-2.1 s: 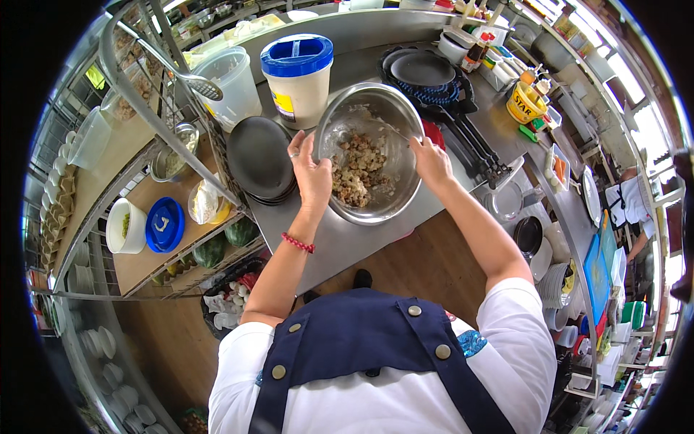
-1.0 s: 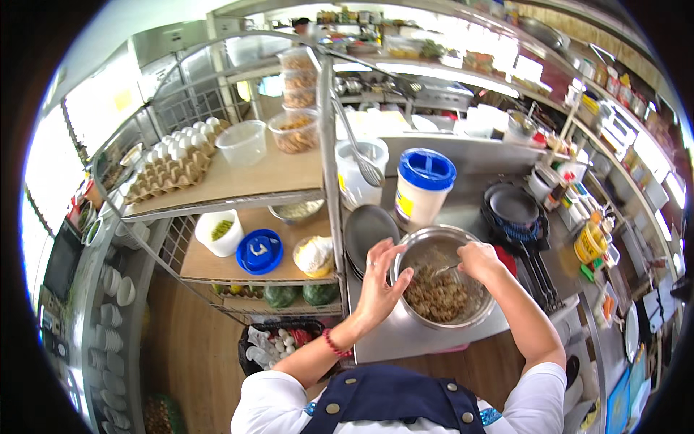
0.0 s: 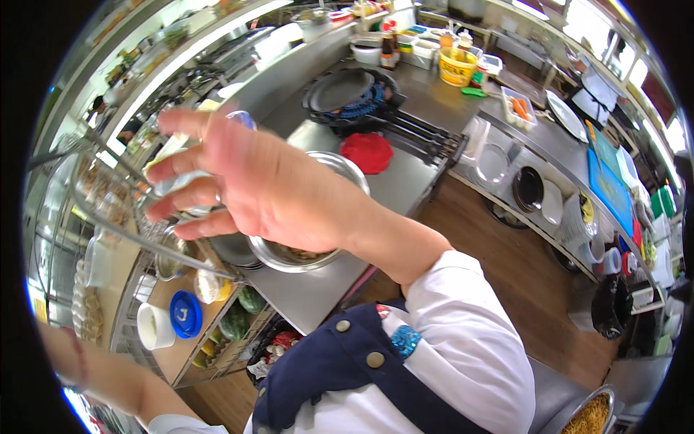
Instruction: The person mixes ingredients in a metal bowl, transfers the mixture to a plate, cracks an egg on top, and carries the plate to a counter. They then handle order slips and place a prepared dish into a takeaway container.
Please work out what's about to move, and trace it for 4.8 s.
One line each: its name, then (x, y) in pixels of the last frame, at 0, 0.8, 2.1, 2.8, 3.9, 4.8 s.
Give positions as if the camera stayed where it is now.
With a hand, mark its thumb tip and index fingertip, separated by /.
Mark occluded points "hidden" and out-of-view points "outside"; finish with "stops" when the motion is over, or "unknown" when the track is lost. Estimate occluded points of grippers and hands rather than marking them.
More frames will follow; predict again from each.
slotted metal tongs: (54, 158) (533, 182) (388, 114) (388, 104) (381, 100) (466, 219)
black oval sizzling plate: (340, 90) (340, 90) (340, 90) (342, 86) (331, 89) (450, 164)
left hand: (85, 191)/(79, 168) (482, 163)/(481, 157) (305, 218)/(300, 223) (261, 253)/(266, 249) (253, 269)/(248, 266) (263, 287)/(270, 261)
right hand: (241, 141)/(178, 132) (538, 197)/(526, 177) (382, 101)/(387, 115) (383, 97)/(387, 110) (373, 91)/(384, 101) (468, 236)/(465, 255)

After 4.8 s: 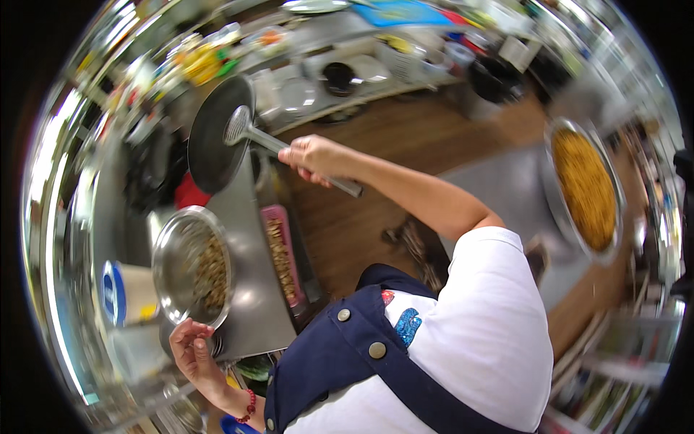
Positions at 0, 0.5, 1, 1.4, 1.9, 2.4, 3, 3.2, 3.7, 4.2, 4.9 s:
slotted metal tongs: (284, 149) (522, 302) (531, 315) (532, 263) (283, 330) (305, 261) (237, 319) (236, 318) (245, 329) (371, 293) (178, 169)
black oval sizzling plate: (220, 135) (505, 258) (519, 277) stops
black oval sizzling plate: (184, 337) (184, 337) (184, 337) (184, 337) (184, 337) (184, 337) (184, 337) (187, 341) (204, 338) (273, 301) (148, 168)
left hand: (199, 338)/(189, 319) (374, 259)/(369, 236) (421, 282)/(417, 273) (327, 359)/(319, 365) (254, 370)/(260, 363) (213, 276)/(215, 273) (285, 409)/(279, 398) (289, 412)/(284, 403) (293, 406)/(289, 400) (196, 332)/(202, 323) (259, 348)/(266, 341)
right hand: (281, 157)/(298, 169) (525, 319)/(521, 330) (536, 329)/(531, 336) (543, 290)/(535, 291) (298, 333)/(315, 331) (333, 269)/(338, 277) (241, 323)/(262, 316) (238, 321)/(257, 317) (256, 331)/(273, 328) (391, 305)/(400, 313) (172, 166)/(184, 172)

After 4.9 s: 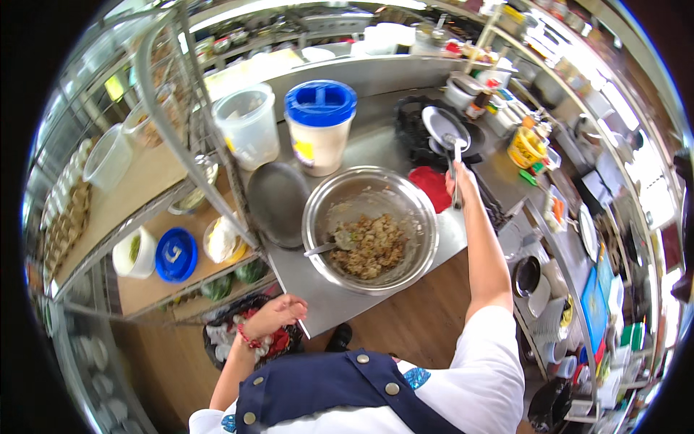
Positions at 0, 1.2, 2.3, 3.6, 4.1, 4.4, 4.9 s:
slotted metal tongs: (453, 168) (218, 238) (246, 282) outside outside outside outside
black oval sizzling plate: (446, 128) (420, 117) stops
small clear tub of margarine: (226, 243) (226, 243) (238, 240) (216, 232) stops
crumpled white greasing wad: (222, 238) (222, 238) (228, 247) outside outside outside outside
left hand: (301, 306)/(305, 305) (209, 254)/(216, 251) (227, 247)/(237, 235) (239, 343)/(247, 335) (224, 390)/(229, 376) (225, 393)/(231, 378) (229, 398)/(235, 383)
right hand: (456, 162)/(451, 175) (219, 268)/(249, 262) (239, 275)/(247, 289) outside outside outside outside

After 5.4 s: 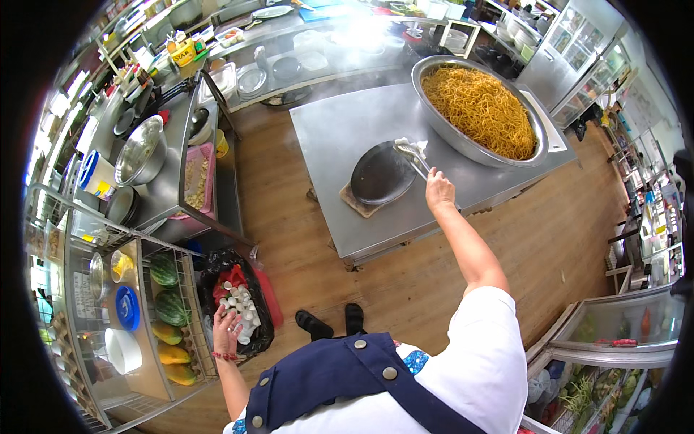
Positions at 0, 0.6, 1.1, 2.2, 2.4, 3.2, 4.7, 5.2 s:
slotted metal tongs: (419, 163) (382, 183) (423, 174) (120, 256) (118, 260) (122, 250) hidden hidden
crumpled white greasing wad: (410, 148) (364, 163) (411, 160) (111, 264) (111, 264) (109, 263) (116, 264) (116, 264)
left hand: (229, 316)/(223, 305) (234, 316)/(229, 305) (232, 310)/(227, 298) (180, 330)/(179, 323) (169, 345)/(169, 338) (112, 263)/(105, 272) unknown
right hand: (431, 187)/(433, 172) (406, 199)/(406, 184) (438, 193)/(439, 181) (133, 256)/(132, 246) (127, 258)/(130, 246) (119, 242)/(131, 259) (130, 116)/(127, 119) (126, 164)/(133, 166)

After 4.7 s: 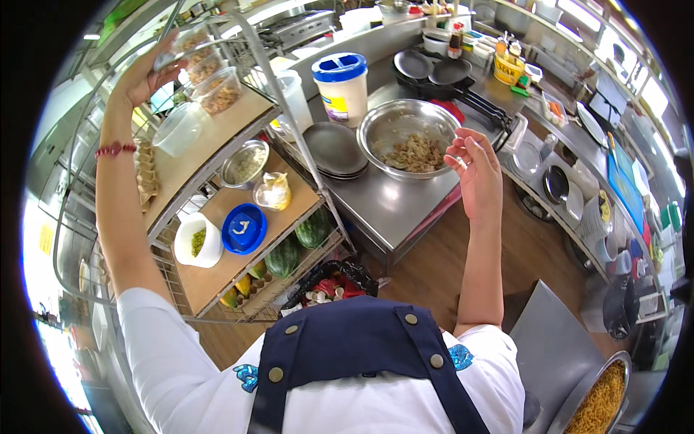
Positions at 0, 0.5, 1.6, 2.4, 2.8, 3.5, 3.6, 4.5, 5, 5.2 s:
steel mixing bowl: (410, 139) (413, 134) (423, 210) (555, 384) (560, 397) (554, 401) (551, 404) (561, 394) (564, 395) (568, 394)
metal serving spoon: hidden hidden (409, 229) (579, 396) (565, 406) (550, 404) (550, 408) hidden hidden hidden
chopped meat mixture: (413, 153) (423, 149) (409, 229) (546, 386) (548, 400) (535, 405) (532, 407) (514, 408) stops
left hand: (162, 36)/(174, 46) (384, 157)/(390, 165) (374, 203)/(363, 197) (580, 377)/(588, 364) (581, 410)/(593, 401) (553, 415)/(568, 419) (548, 416)/(563, 422) (549, 417)/(563, 423) (555, 422)/(569, 428) (558, 423)/(572, 429)
right hand: (470, 141)/(460, 133) (390, 134)/(392, 139) (420, 238)/(421, 245) (576, 410)/(582, 402) (557, 419)/(559, 414) (540, 415)/(542, 410) (537, 418)/(540, 412) outside/(540, 430) (540, 425)/(545, 418) (534, 427)/(538, 421)

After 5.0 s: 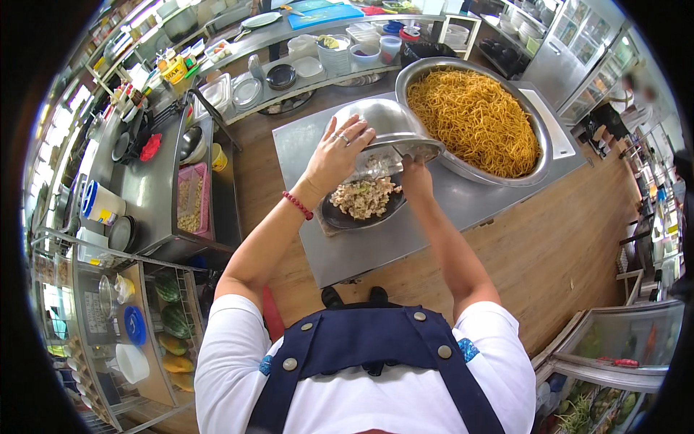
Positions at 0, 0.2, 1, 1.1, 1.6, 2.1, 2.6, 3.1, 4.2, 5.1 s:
steel mixing bowl: (382, 137) (381, 132) (240, 150) (211, 164) (141, 199) (144, 194) stops
metal serving spoon: hidden hidden hidden (388, 165) (337, 146) (277, 127) (363, 206) (371, 215) (398, 174) (379, 157)
white egg: hidden hidden hidden hidden hidden hidden (86, 277) (217, 232) (347, 179) (373, 177)
left hand: (352, 149)/(372, 131) (347, 145)/(368, 126) (188, 173)/(183, 172) (167, 204)/(164, 200) (95, 234)/(92, 242) (94, 343)/(96, 346) (82, 276)/(85, 271) (206, 225)/(217, 223) (345, 180)/(347, 174) (367, 187)/(372, 171)
right hand: (408, 173)/(405, 165) (407, 181)/(404, 175) (400, 194)/(401, 198) (414, 187)/(411, 187) (306, 158)/(306, 157) (284, 172)/(286, 165) (383, 222)/(384, 222) (393, 234)/(392, 233) (396, 212)/(398, 212) (377, 185)/(383, 182)

